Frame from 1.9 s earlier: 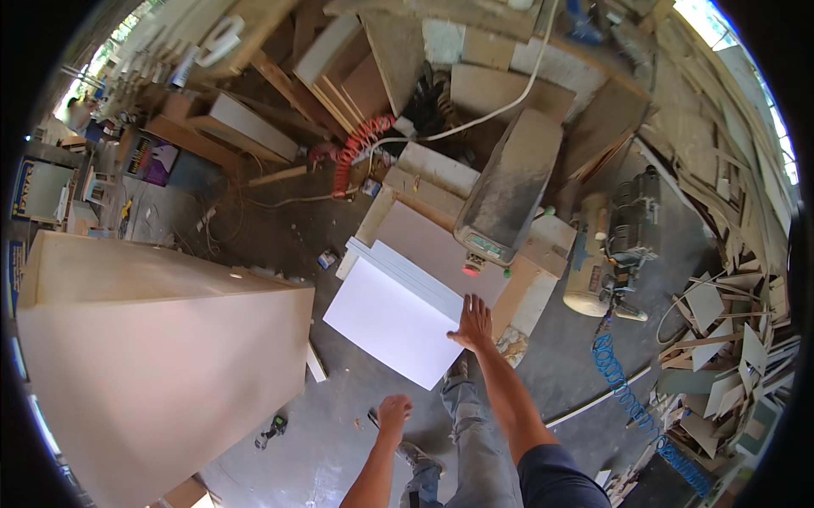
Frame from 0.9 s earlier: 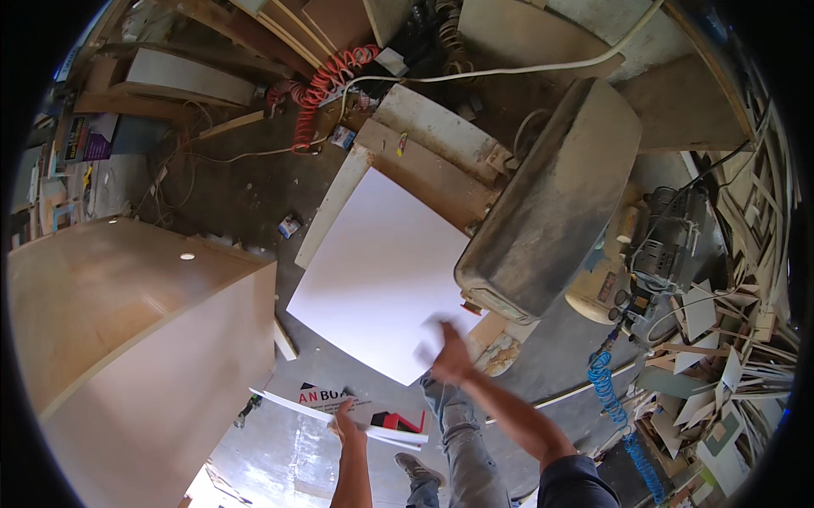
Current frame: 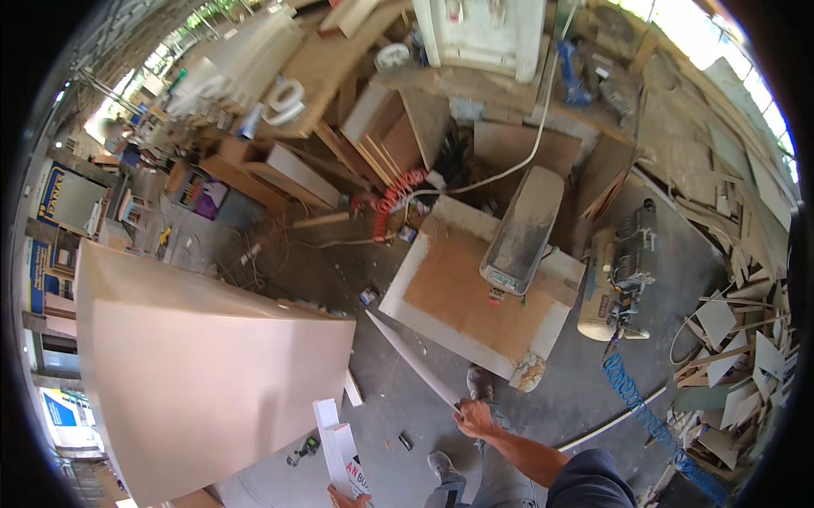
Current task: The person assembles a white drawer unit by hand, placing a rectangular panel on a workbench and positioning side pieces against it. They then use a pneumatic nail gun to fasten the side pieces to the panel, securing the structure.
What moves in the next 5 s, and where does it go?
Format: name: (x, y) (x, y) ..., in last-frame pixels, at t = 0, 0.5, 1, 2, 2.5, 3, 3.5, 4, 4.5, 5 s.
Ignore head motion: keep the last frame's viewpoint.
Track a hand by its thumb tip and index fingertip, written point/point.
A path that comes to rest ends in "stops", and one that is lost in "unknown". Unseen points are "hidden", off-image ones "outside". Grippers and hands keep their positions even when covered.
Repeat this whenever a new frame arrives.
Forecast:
white rectangular panel: (413, 361) (465, 471) outside hidden hidden hidden hidden hidden hidden hidden
white drawer side strip: (351, 466) (319, 469) (402, 489) outside outside hidden hidden hidden hidden hidden
left hand: (367, 497)/(332, 483) (332, 495)/(301, 470) outside/(382, 494) outside outside unknown
right hand: (453, 412)/(456, 407) outside outside unknown

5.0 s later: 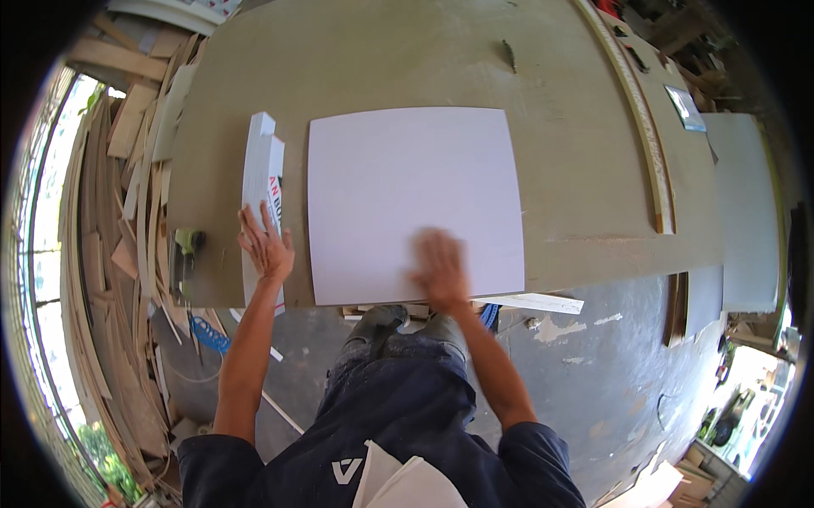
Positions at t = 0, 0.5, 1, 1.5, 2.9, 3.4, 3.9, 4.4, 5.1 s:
white drawer side strip: (275, 224) (274, 225) (274, 225) (274, 225) (283, 316) (287, 318) (282, 308) (197, 252) (165, 247)
left hand: (286, 232)/(259, 205) (352, 298)/(336, 272) (326, 304)/(314, 297) (280, 297)/(254, 289) (269, 396)/(284, 381) (284, 399)/(299, 382) (277, 387)/(300, 362) (221, 348)/(244, 311) (195, 333)/(213, 286)
right hand: (411, 272)/(422, 238) (509, 268)/(531, 251) (508, 275)/(531, 267) (474, 254)/(481, 245) (302, 216)/(297, 205) (299, 209)/(304, 209) (302, 207)/(300, 202) (225, 268)/(229, 277) (572, 355)/(569, 358)

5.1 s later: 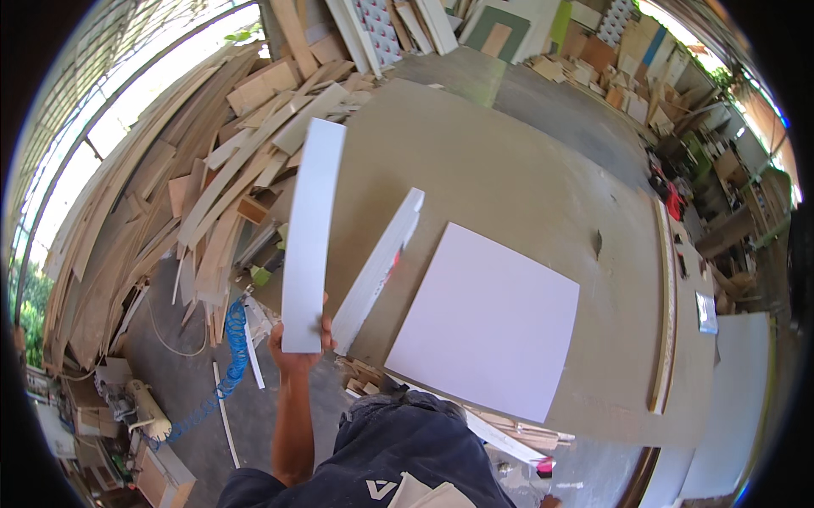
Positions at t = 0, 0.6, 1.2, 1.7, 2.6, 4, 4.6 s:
white drawer side strip: (310, 235) (429, 300) stops
white drawer side strip: (384, 272) (384, 272) (399, 276) (392, 282) (365, 335) (349, 332) (356, 324)
left hand: (278, 324)/(321, 297) (392, 339)/(416, 345) (346, 341)/(338, 323) (345, 353)/(342, 341) (287, 368)/(292, 363) (295, 366)/(297, 362) (306, 366)/(305, 363)
right hand: (545, 493)/(541, 495) (477, 505)/(476, 506) (500, 500)/(500, 502) (530, 438)/(529, 437) (427, 295)/(432, 288) (392, 375)/(385, 388) (531, 485)/(534, 492)

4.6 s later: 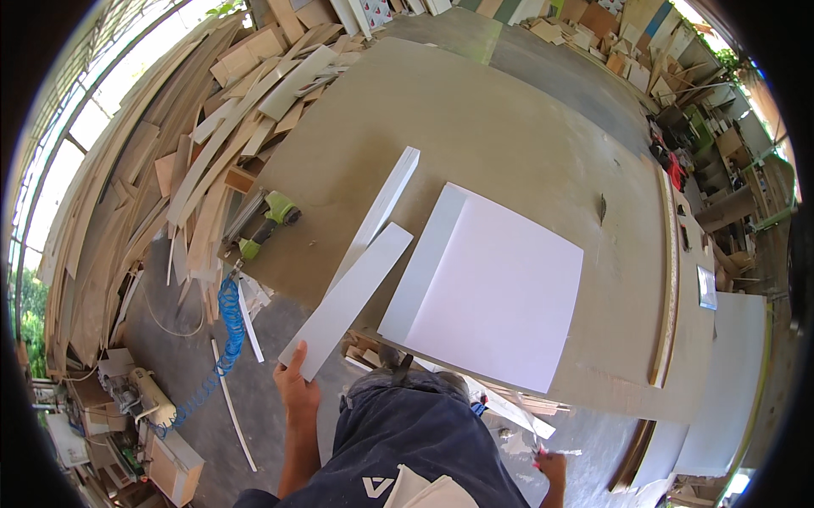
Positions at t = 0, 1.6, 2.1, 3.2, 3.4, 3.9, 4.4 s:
white drawer side strip: (345, 300) (470, 289) stops
long white drawer side strip: (379, 216) (379, 216) (387, 241) (350, 243) (311, 273) (266, 352) (327, 314)
printed clear protective film: hidden hidden hidden (358, 232) (330, 252) (309, 286) (348, 275)
left hand: (300, 344)/(299, 341) (335, 304)/(322, 284) (340, 323)/(337, 306) (315, 293)/(320, 272) (284, 306)/(325, 297) (286, 362)/(308, 344) (303, 341)/(330, 337)
right hand: (535, 455)/(538, 462) (507, 417)/(507, 416) (516, 375)/(519, 372) (345, 319)/(338, 300) (324, 350)/(312, 330) (329, 252)/(324, 223) (399, 244)/(405, 247)

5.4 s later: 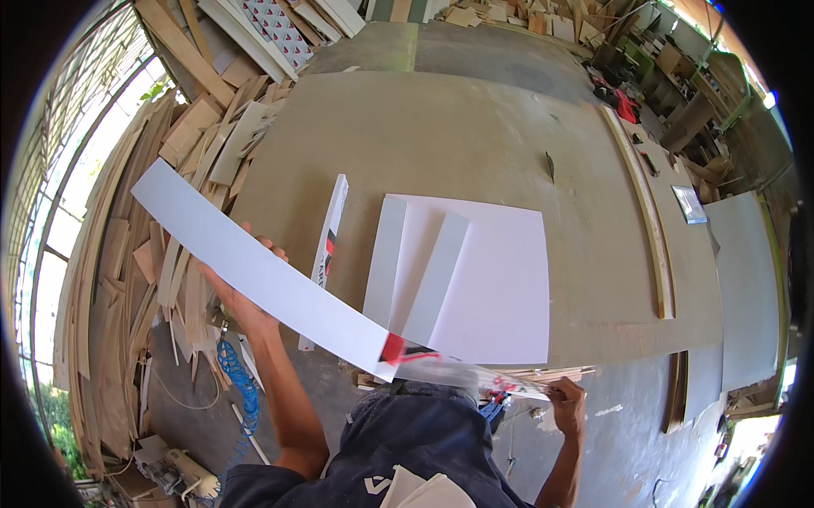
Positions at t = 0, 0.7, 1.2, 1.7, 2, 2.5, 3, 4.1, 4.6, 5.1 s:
long white drawer side strip: (261, 273) (391, 257) (477, 283) (474, 297) stops
long white drawer side strip: (323, 258) (323, 258) (323, 258) (323, 258) (355, 246) (327, 253) (374, 249) (569, 318) (633, 340) (658, 354)
printed clear protective film: (468, 373) (562, 417) (527, 444) (513, 439) (542, 404) hidden hidden hidden hidden hidden
printed clear protective film: hidden hidden hidden hidden hidden (318, 254) (358, 246) (480, 289) (454, 276) (450, 278)
left hand: (200, 266)/(244, 227) (364, 221)/(387, 233) (472, 250)/(467, 254) (418, 243)/(419, 238) (328, 265)/(304, 250) (308, 294)/(298, 303) (327, 340)/(324, 330) (372, 376)/(374, 369) (368, 370)/(371, 363) (371, 370)/(363, 362)
right hand: (547, 393)/(550, 389) (560, 458)/(557, 462) (528, 470)/(526, 471) (530, 459)/(531, 459) (565, 420)/(573, 413) (564, 390)/(569, 387) (466, 216)/(477, 191) (571, 259)/(588, 242) (543, 233)/(562, 211) (543, 222)/(549, 205)

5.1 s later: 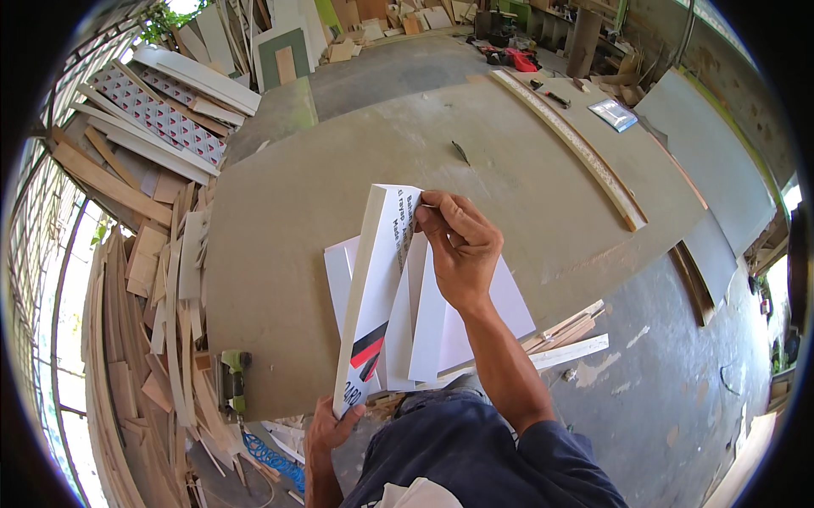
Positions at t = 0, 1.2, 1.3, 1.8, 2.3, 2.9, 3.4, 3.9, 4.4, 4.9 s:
long white drawer side strip: (374, 296) (370, 301) (369, 301) (346, 306) (315, 316) (190, 348) (162, 361) (286, 297) (445, 280) hidden
printed clear protective film: (379, 298) (377, 303) (377, 303) (352, 307) (310, 325) (257, 377) (497, 335) (608, 396) hidden hidden
left hand: (362, 406)/(356, 402) (359, 409)/(352, 396) (357, 409)/(352, 401) (347, 414)/(350, 407) (327, 419)/(337, 412) (204, 390)/(219, 359) (173, 392)/(193, 357) (313, 334)/(316, 330) (454, 303)/(454, 325) (457, 306)/(455, 312)
right hand: (423, 213)/(419, 196) (416, 200)/(426, 201) (410, 203)/(420, 202) (362, 232)/(378, 210) (300, 232)/(292, 231) (325, 399)/(327, 395) (548, 325)/(557, 323) (604, 418)/(606, 426) (533, 352)/(534, 345) (380, 341)/(374, 351)

